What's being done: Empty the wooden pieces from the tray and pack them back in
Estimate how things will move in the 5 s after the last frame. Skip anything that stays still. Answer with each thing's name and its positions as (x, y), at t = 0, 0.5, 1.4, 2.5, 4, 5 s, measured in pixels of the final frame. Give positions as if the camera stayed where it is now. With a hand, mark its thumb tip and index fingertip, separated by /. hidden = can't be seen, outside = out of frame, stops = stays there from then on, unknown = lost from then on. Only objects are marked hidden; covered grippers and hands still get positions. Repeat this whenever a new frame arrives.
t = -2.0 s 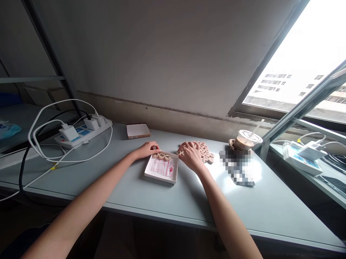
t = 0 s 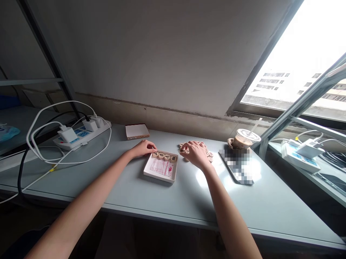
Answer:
round wooden chess piece: (187, 151) (158, 157) (155, 157) hidden hidden (155, 159)
round wooden chess piece: hidden hidden (190, 155) (161, 159) hidden (161, 160)
left hand: (158, 151)/(157, 153) (159, 151)/(158, 153) (158, 158)/(159, 153) (161, 153)/(161, 152) (161, 159)/(162, 152) (162, 157)/(162, 152)
right hand: (181, 152)/(183, 151) (158, 161)/(159, 157) (189, 159)/(188, 157) (162, 162)/(160, 159) (167, 163)/(167, 159) (181, 151)/(180, 150)

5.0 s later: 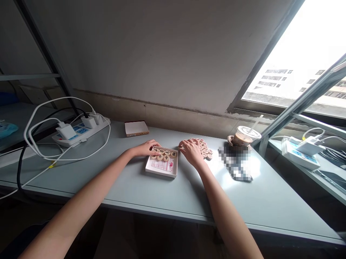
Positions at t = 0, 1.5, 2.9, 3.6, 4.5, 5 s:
round wooden chess piece: (181, 147) (173, 158) stops
round wooden chess piece: hidden (193, 149) (155, 159) (152, 161) stops
round wooden chess piece: hidden hidden hidden (194, 151) (160, 161) (159, 161)
right hand: (180, 147)/(179, 147) (190, 147)/(190, 145) (155, 163)/(156, 161) (193, 155)/(194, 154) (160, 164)/(161, 160) (161, 162)/(162, 162)

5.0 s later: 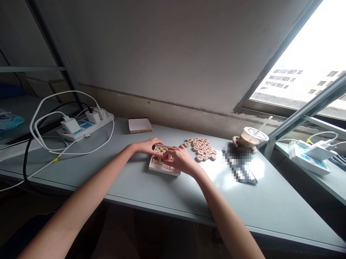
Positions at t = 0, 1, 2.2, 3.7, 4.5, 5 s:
round wooden chess piece: hidden hidden (198, 150) (177, 161) stops
left hand: (161, 157)/(165, 147) (161, 159)/(166, 147) (169, 155)/(169, 145) (169, 160)/(170, 149) (169, 160)/(171, 148) (164, 147)/(163, 147)
right hand: (164, 160)/(165, 160) (172, 163)/(169, 160) (197, 153)/(197, 151) (177, 163)/(176, 162) (177, 157)/(177, 157) (187, 147)/(186, 146)

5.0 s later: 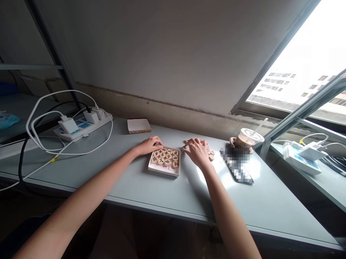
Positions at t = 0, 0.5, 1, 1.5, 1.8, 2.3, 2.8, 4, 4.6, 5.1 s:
round wooden chess piece: (187, 147) (168, 156) (157, 162) (152, 161) stops
round wooden chess piece: hidden hidden hidden hidden hidden hidden hidden (180, 145) (161, 160) (159, 162)
left hand: (163, 147)/(162, 148) (162, 146)/(161, 147) (162, 146)/(161, 147) (163, 145)/(161, 147) (161, 145)/(160, 147) (162, 145)/(160, 147) (161, 145)/(160, 146) (161, 150)/(162, 142) (157, 158)/(163, 144) (158, 159)/(164, 140)
right hand: (185, 148)/(185, 146) (165, 160)/(165, 155) (155, 166)/(155, 164) (176, 151)/(174, 152) (177, 150)/(177, 153) (176, 154)/(178, 157) (182, 147)/(183, 138) (179, 147)/(179, 145) (162, 163)/(158, 159) (162, 162)/(162, 164)

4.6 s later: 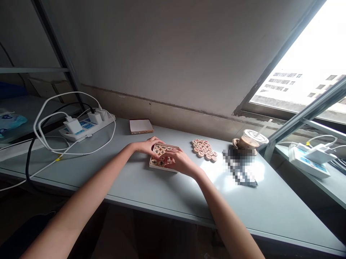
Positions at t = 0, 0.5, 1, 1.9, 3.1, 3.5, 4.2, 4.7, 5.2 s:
round wooden chess piece: hidden hidden (195, 148) (166, 162) (169, 166) stops
round wooden chess piece: hidden hidden hidden hidden (191, 149) (181, 153) (174, 165) (175, 166) (179, 168)
left hand: (159, 159)/(165, 145) (160, 160)/(166, 141) (159, 161)/(166, 143) (160, 161)/(167, 143) (162, 144)/(162, 145) stops
right hand: (164, 164)/(160, 160) (164, 163)/(164, 165) (195, 149)/(195, 147) (173, 164)/(166, 163) (189, 148)/(188, 147) (180, 155)/(179, 152) (176, 170)/(173, 164) (174, 166)/(171, 159) (175, 160)/(170, 152)

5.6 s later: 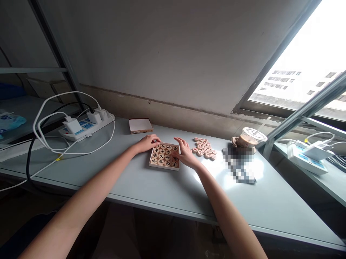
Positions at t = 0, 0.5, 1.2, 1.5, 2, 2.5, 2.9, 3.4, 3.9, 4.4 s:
round wooden chess piece: hidden hidden (193, 147) (196, 149) (166, 147) (163, 146) stops
round wooden chess piece: hidden hidden hidden hidden hidden hidden (188, 146) (186, 146) (169, 147) (168, 148)
right hand: (174, 152)/(173, 138) (173, 165)/(169, 143) (192, 149)/(192, 144) (196, 152)/(195, 151) (167, 147)/(168, 146) (194, 144)/(198, 137) (189, 145)/(189, 144) (185, 144)/(185, 145) (170, 150)/(169, 146) (198, 144)/(198, 142)

